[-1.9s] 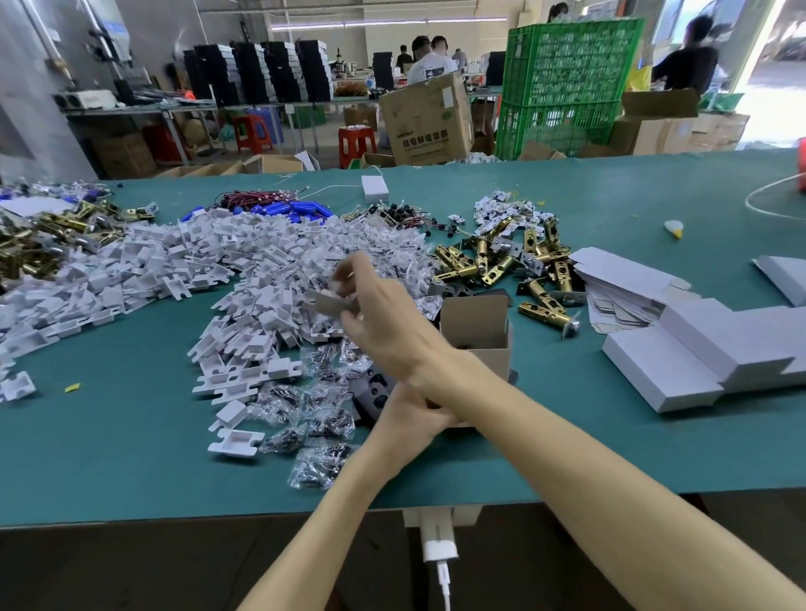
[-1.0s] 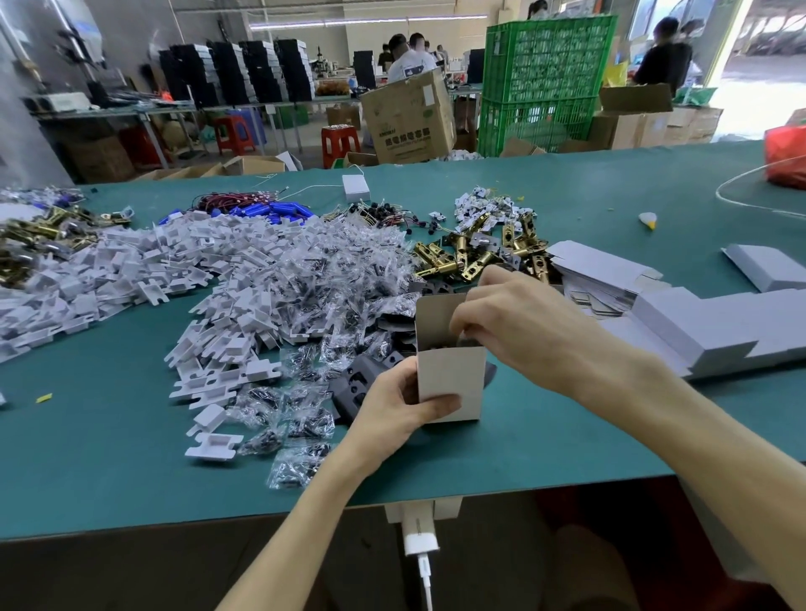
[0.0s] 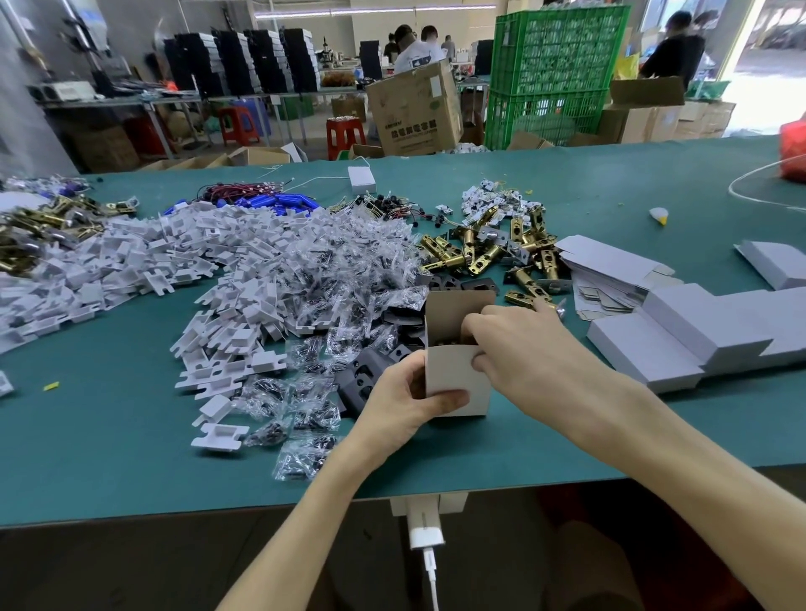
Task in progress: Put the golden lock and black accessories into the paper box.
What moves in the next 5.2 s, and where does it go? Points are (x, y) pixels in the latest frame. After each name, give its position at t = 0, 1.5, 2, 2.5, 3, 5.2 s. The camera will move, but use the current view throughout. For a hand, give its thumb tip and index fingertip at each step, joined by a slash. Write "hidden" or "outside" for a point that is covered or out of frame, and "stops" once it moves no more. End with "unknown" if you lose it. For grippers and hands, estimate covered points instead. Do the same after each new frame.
white paper box being packed: (456, 362) hidden hidden (467, 324) (459, 362) hidden
black slotted plate: hidden hidden hidden (341, 339) (452, 287) hidden

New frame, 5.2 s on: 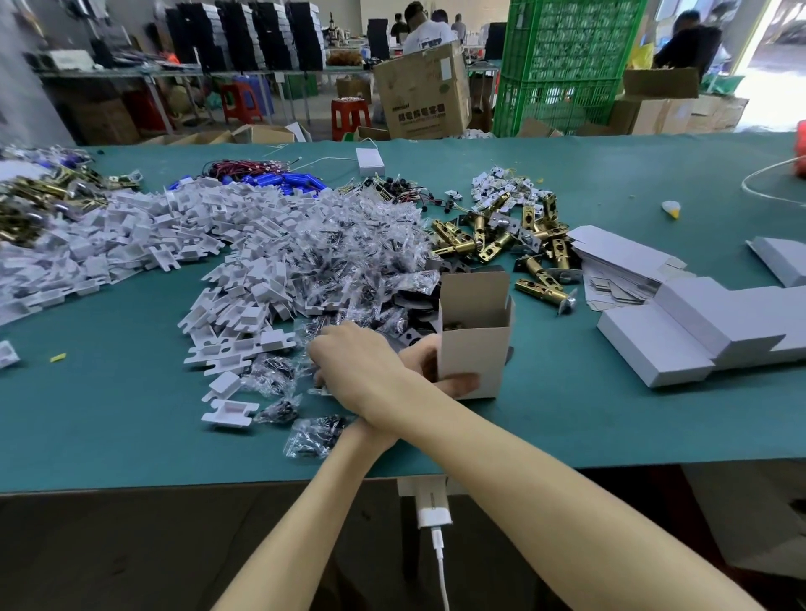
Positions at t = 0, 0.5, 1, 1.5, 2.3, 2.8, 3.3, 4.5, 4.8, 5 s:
white paper box being packed: hidden hidden (494, 298) (470, 346) (470, 346) (473, 346) (471, 337) (476, 347) stops
small clear bag of screws: hidden (336, 342) (373, 300) (479, 309) hidden hidden hidden hidden hidden hidden
right hand: (338, 363)/(332, 368) (359, 332)/(339, 323) (401, 287)/(384, 278) (503, 283)/(489, 287) (533, 338)/(492, 338) (519, 303)/(506, 289) (496, 329)/(504, 289) (499, 327)/(495, 317) stops

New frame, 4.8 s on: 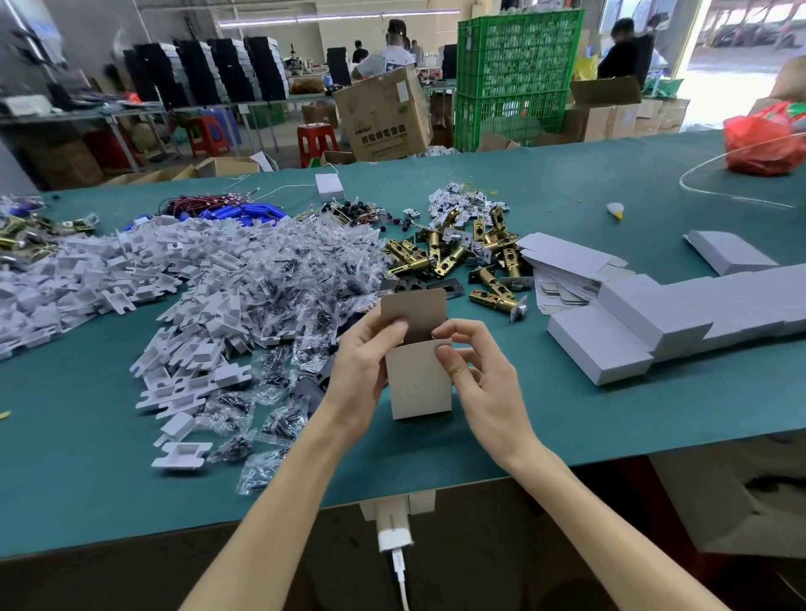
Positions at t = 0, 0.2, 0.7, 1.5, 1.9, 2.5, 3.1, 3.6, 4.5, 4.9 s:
white paper box being packed: (418, 364) (419, 365) (421, 373) (422, 376) (422, 375) (421, 377) (421, 377) (420, 377) (418, 370) (408, 349)
left hand: (404, 320)/(419, 306) (409, 321)/(421, 297) (421, 316)/(432, 316) (409, 330)/(432, 326) (412, 327)/(433, 325) (417, 333)/(433, 325) (417, 340)/(430, 326) (409, 339)/(433, 329) (416, 358)/(408, 322) (406, 377)/(408, 348)
right hand: (440, 344)/(437, 335) (442, 346)/(436, 335) (441, 345)/(438, 327) (442, 346)/(446, 322) (447, 332)/(444, 326) (446, 331)/(446, 335) (449, 334)/(446, 338) (449, 335)/(446, 338) (431, 361)/(438, 324) (388, 367)/(419, 305)

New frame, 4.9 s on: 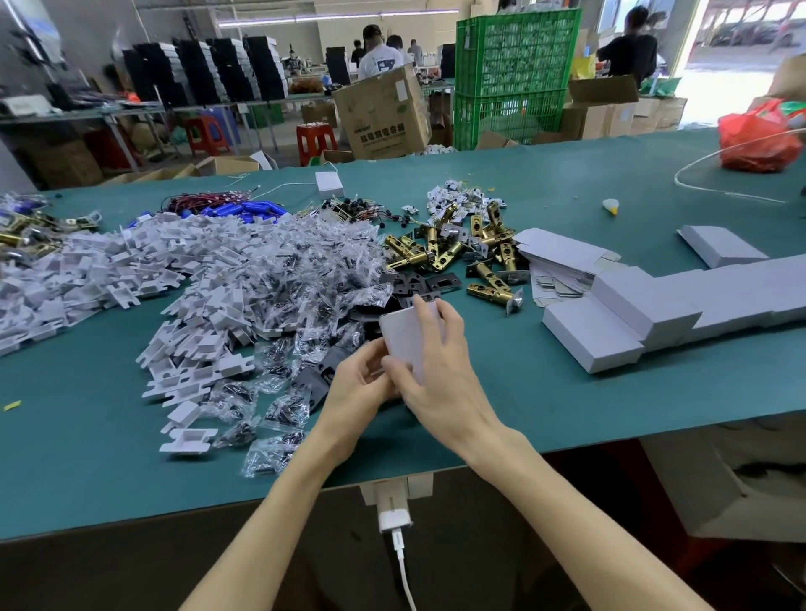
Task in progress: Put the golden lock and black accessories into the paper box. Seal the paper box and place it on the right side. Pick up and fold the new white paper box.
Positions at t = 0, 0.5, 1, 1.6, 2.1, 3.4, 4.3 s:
white paper box being packed: (407, 338) (471, 310) (556, 301) (611, 312) (636, 309) (670, 305) (670, 305)
white folding box blank: (565, 251) (565, 251) (565, 251) (565, 251) (565, 251) (559, 247) (398, 290)
sealed white paper box: (592, 334) (592, 334) (592, 334) (592, 334) (660, 350) (647, 336) (647, 336)
left hand: (405, 365)/(407, 337) (392, 375)/(416, 359) (398, 379)/(426, 369) (399, 379)/(423, 369) (398, 379)/(423, 370) (400, 378)/(424, 373) (409, 354)/(404, 327)
right hand: (387, 354)/(417, 295) (463, 329)/(476, 270) (561, 321)/(561, 311) (529, 330)/(538, 290) (553, 334)/(552, 296) (558, 275)/(569, 253) (443, 317)/(426, 294)

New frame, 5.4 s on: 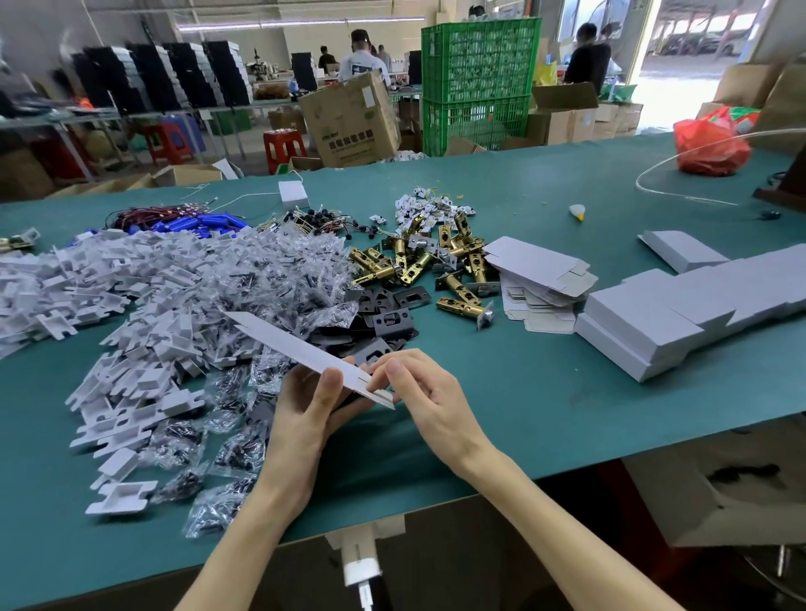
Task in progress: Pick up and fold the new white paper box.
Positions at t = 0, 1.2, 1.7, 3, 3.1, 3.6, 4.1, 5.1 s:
white folding box blank: (311, 357) (299, 359) (349, 377) (370, 413) (368, 413) (364, 415) (375, 437) (356, 461)
left hand: (334, 365)/(338, 362) (325, 356)/(346, 364) (367, 387)/(350, 367) (345, 375)/(370, 392) (343, 375)/(368, 388) (338, 366)/(332, 344) (355, 378)/(359, 364) (350, 382)/(355, 376)
right hand: (391, 358)/(369, 388) (379, 371)/(355, 373) (404, 355)/(386, 357) (398, 361)/(393, 396) (396, 363)/(391, 395) (392, 362)/(395, 331) (387, 375)/(380, 350) (388, 380)/(377, 379)

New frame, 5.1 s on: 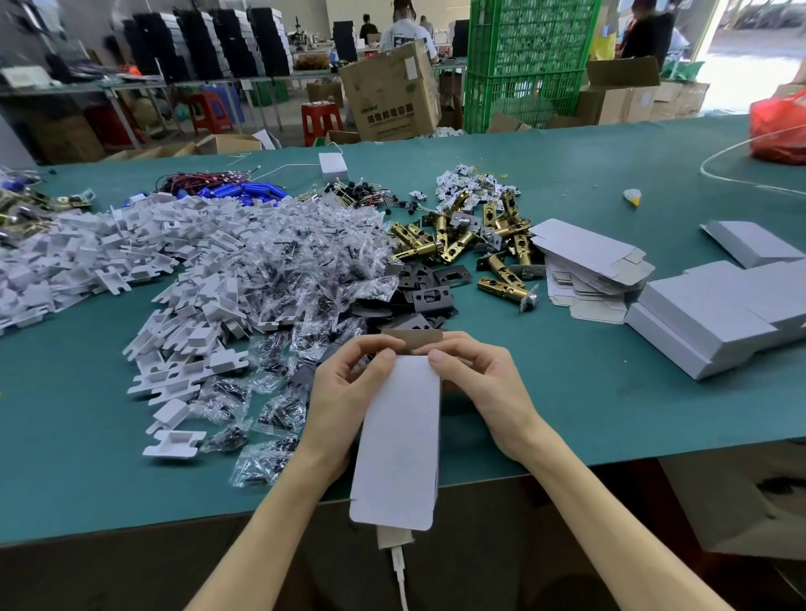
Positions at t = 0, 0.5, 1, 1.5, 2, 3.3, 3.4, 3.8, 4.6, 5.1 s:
white folding box blank: (399, 431) (415, 447) (434, 455) (435, 460) (431, 460) (431, 461) (433, 464) (436, 463) (457, 432) (456, 433)
left hand: (393, 355)/(398, 349) (391, 344)/(404, 362) (397, 357)/(405, 363) (403, 370)/(406, 362) (400, 368)/(404, 364) (407, 362)/(411, 367) (409, 365)/(407, 375) (409, 366)/(391, 376) (411, 371)/(420, 351) (409, 364)/(425, 352)
right hand: (432, 355)/(420, 354) (431, 351)/(421, 357) (431, 349)/(417, 359) (429, 359)/(418, 357) (430, 353)/(417, 360) (415, 379)/(436, 372) (414, 379)/(436, 372) (429, 377)/(437, 371) (449, 350)/(441, 344) (447, 345)/(441, 348)

